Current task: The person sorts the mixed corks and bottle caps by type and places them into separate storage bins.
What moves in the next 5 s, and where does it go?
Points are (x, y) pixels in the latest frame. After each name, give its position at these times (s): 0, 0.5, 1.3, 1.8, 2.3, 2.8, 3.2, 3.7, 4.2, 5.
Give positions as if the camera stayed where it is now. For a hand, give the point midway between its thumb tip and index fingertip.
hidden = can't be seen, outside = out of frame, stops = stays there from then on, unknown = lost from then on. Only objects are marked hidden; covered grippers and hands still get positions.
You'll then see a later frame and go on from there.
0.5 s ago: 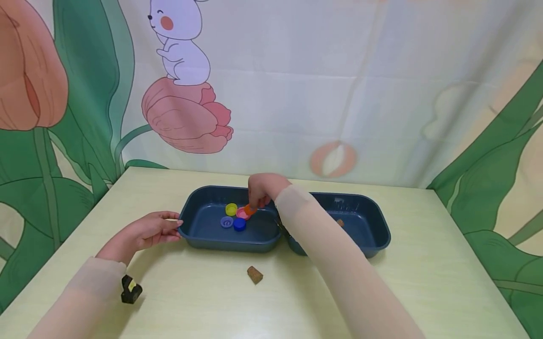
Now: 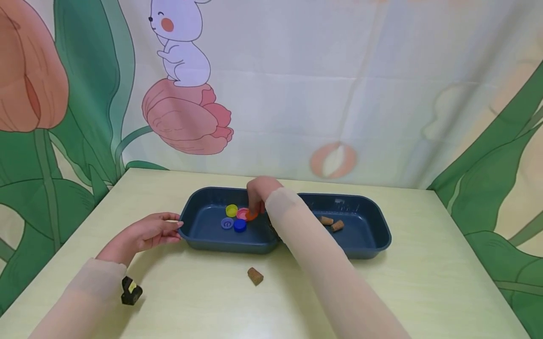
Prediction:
right hand: (250, 207) (251, 211) (248, 212) (250, 212) (249, 211) (251, 191) (256, 189) (258, 215) (255, 257) (254, 266)

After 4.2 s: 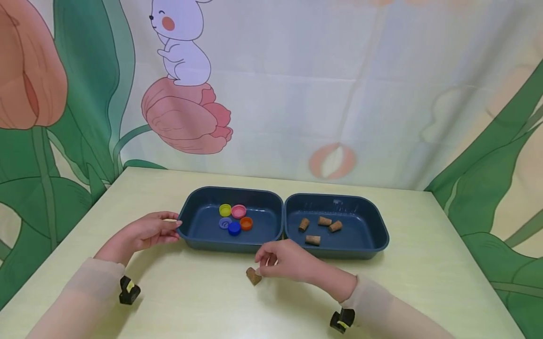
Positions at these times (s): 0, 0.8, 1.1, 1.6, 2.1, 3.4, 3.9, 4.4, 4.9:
brown cork: (253, 276) (253, 276) (253, 276) (254, 276) (265, 280) (333, 259) (347, 244) (351, 224) (342, 215)
right hand: (254, 256) (253, 266) (253, 267) (255, 266) (265, 270) (325, 248) (335, 233) (337, 215) (330, 208)

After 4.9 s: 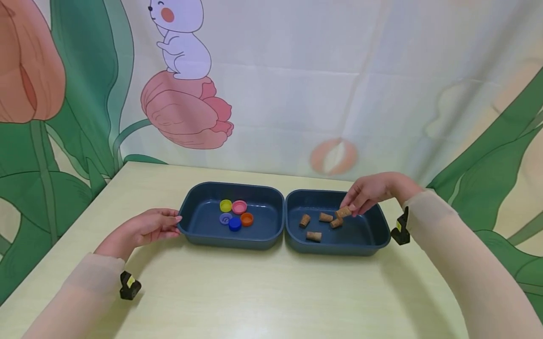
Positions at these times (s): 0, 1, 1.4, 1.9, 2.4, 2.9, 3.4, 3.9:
brown cork: (344, 212) (336, 220) (337, 230) (335, 238) stops
right hand: (331, 205) (324, 213) (326, 222) (324, 226) stops

